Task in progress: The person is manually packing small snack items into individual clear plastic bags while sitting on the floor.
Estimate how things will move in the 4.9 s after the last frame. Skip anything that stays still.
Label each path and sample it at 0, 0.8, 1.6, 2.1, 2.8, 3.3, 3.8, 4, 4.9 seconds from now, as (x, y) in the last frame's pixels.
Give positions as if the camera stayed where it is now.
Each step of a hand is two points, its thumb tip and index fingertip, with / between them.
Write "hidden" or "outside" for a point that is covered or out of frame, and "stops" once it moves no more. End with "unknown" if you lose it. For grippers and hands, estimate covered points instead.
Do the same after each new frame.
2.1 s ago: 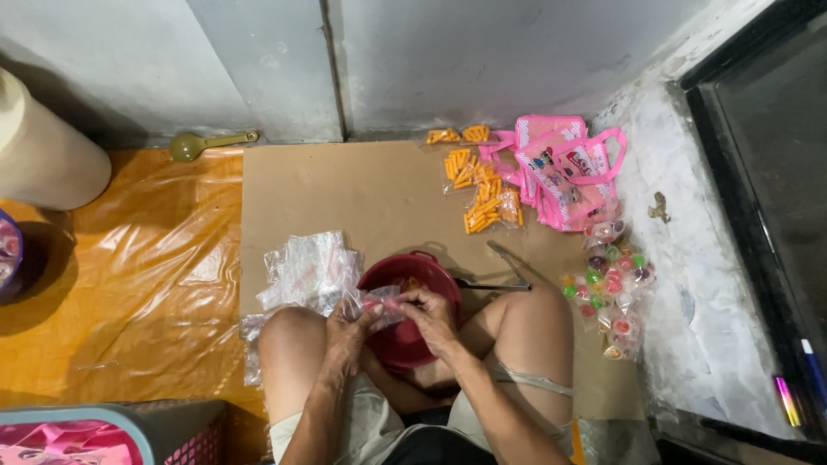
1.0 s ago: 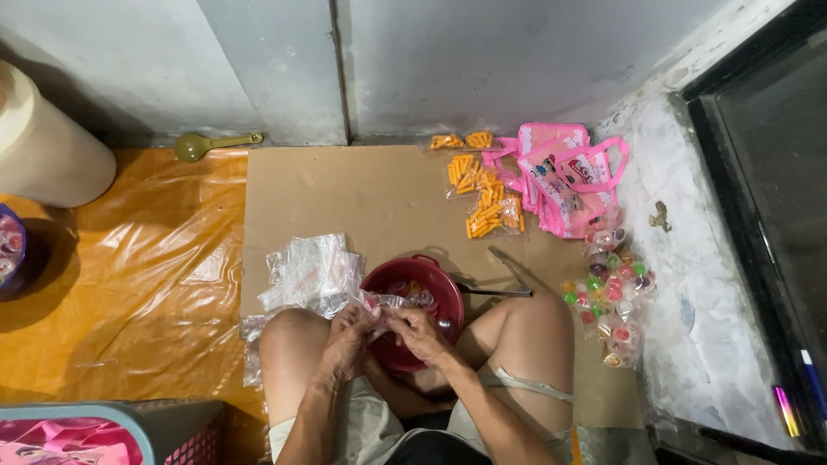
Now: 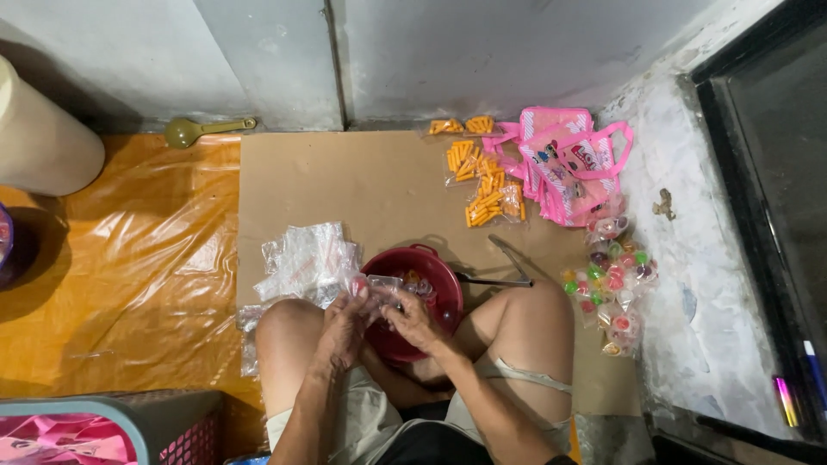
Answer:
pink jelly cup: (359, 285) (342, 286) (345, 287) stops
orange jelly cup: hidden hidden (400, 286) (382, 290) (364, 285) (363, 286) (362, 284) (362, 288) (369, 288)
orange jelly cup: hidden hidden hidden hidden hidden hidden (413, 286) (412, 270) (383, 295)
left hand: (374, 286)/(373, 284) (370, 287)/(355, 279) (378, 285)/(361, 282) (384, 289)/(365, 279) (375, 287)/(360, 279) (373, 287)/(357, 280) (372, 292)/(345, 275) (372, 290)/(355, 280) (378, 285)/(366, 283)
right hand: (381, 311)/(372, 299) (378, 335)/(373, 322) (404, 281)/(407, 281) (381, 293)/(384, 283) (414, 268)/(409, 259) (406, 296)/(403, 271) (410, 286)/(412, 282) (413, 273)/(412, 265) (385, 300)/(386, 290)

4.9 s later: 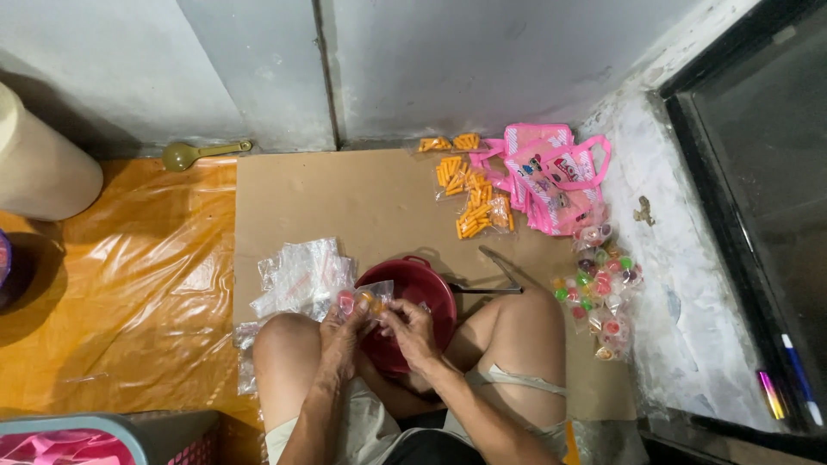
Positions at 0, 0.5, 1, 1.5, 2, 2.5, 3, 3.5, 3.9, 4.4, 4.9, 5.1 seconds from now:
clear plastic zip bag: (364, 301) (364, 302) (363, 302) (390, 320) (389, 327) (387, 328) (384, 331) (388, 328) (383, 328) (391, 317) (376, 326) (375, 333)
pink jelly cup: (345, 301) (349, 299) (349, 298) (387, 340) hidden hidden hidden hidden hidden hidden hidden hidden
orange jelly cup: (364, 300) (368, 298) (367, 297) (390, 322) (386, 331) (386, 328) (385, 334) (389, 331) (387, 336) hidden hidden hidden
orange jelly cup: (379, 307) (377, 310) (373, 312) (405, 319) (400, 327) (398, 325) (394, 332) (401, 327) (397, 334) hidden hidden hidden
left hand: (373, 296)/(361, 296) (363, 297)/(360, 295) (367, 302)/(361, 295) (384, 315)/(382, 306) (383, 309)/(384, 311) (388, 309)/(389, 313) (390, 313)/(390, 314) (385, 315)/(386, 314) (385, 319)/(377, 309) (379, 318)/(369, 313) (378, 318)/(378, 326) (377, 316)/(378, 329)
right hand: (381, 312)/(381, 302) (385, 310)/(382, 307) (386, 313)/(380, 308) (406, 302)/(408, 294) (403, 304)/(408, 298) (401, 305)/(409, 295) (397, 309)/(409, 296) (404, 305)/(416, 299) (399, 311)/(409, 307) (419, 301)/(430, 298) (406, 307)/(419, 303) (396, 310)/(401, 302)

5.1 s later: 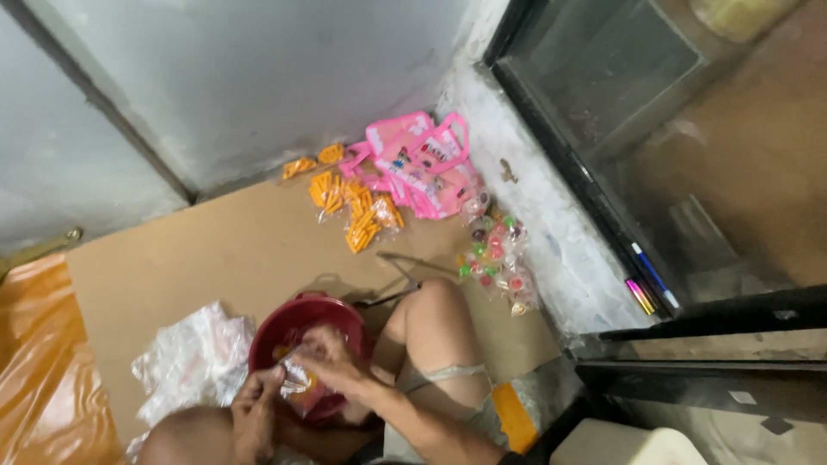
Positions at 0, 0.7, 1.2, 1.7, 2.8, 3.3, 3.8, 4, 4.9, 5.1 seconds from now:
clear plastic zip bag: (300, 384) (375, 294) (462, 230) stops
clear plastic zip bag: hidden hidden hidden hidden (204, 351) (202, 355) (190, 349) (219, 379) (248, 387) (246, 390)
left hand: (278, 376)/(284, 388) (259, 372)/(263, 380) (271, 368)/(273, 376) (244, 375)/(237, 377) (102, 435)/(90, 435) (107, 427)/(102, 426) (148, 405)/(149, 407) (219, 388)/(195, 381) (262, 382)/(240, 373) (258, 378)/(246, 380)
right hand: (296, 361)/(302, 349) (403, 284)/(399, 280) (473, 296)/(472, 294) (461, 292)/(460, 291) (222, 367)/(210, 374) (220, 360)/(204, 364) (214, 338)/(212, 326) (242, 362)/(248, 348) (320, 373)/(319, 371) (325, 377)/(319, 367)

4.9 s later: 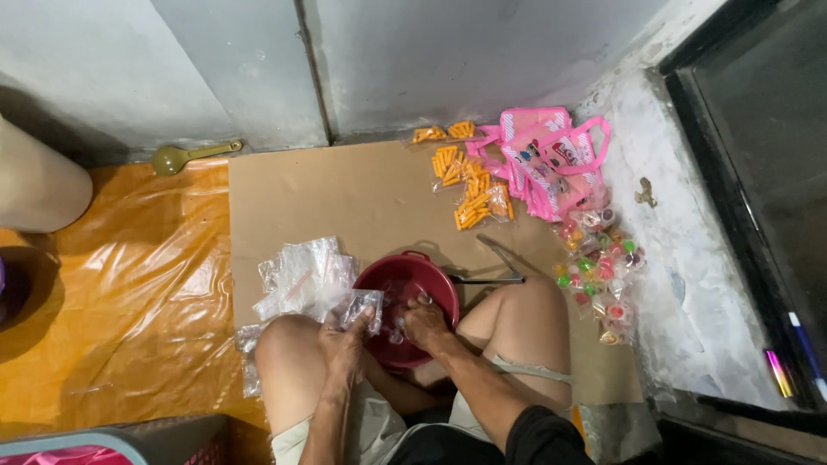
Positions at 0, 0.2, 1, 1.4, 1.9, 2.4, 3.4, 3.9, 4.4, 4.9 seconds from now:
pale jelly cup: (423, 301) (421, 301) (394, 305) (388, 311) (375, 314) hidden hidden hidden hidden hidden
orange jelly cup: hidden hidden hidden hidden hidden hidden (396, 291) (374, 315) (361, 314) (362, 314)
left hand: (371, 311)/(353, 297) (368, 306)/(358, 305) (376, 303)/(365, 303) (386, 310)/(372, 303) (394, 303)/(378, 296) (358, 290)/(349, 285) (366, 297)/(357, 291) (370, 302)/(363, 298) (364, 301)/(358, 300) (358, 302)/(356, 300)
right hand: (404, 324)/(402, 322) (406, 329)/(402, 318) (396, 313)/(398, 303) (392, 318)/(398, 309) (388, 314)/(391, 307) (387, 290)/(381, 282) (394, 294)/(398, 281) (383, 317)/(374, 304) (387, 343)/(387, 339) (399, 306)/(404, 289)

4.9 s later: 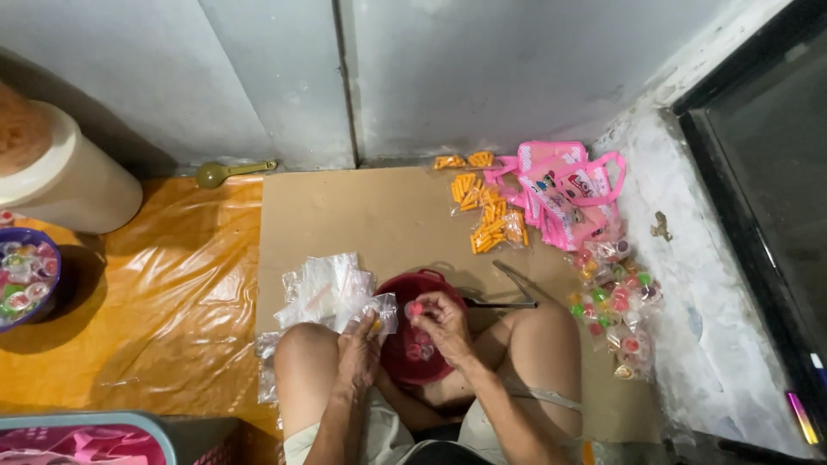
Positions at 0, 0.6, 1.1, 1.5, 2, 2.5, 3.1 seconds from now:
pink jelly cup: (415, 310) (394, 316) (388, 310) (386, 306) (386, 309) (386, 311) (379, 308)
pink jelly cup: hidden hidden hidden (418, 318) (393, 318) (397, 316) (389, 312)
right hand: (412, 318)/(417, 302) (401, 316)/(399, 313) (402, 359)/(410, 359) (416, 330)/(415, 315) (395, 324)/(397, 315) (398, 324)/(399, 314) (417, 359)/(422, 359)

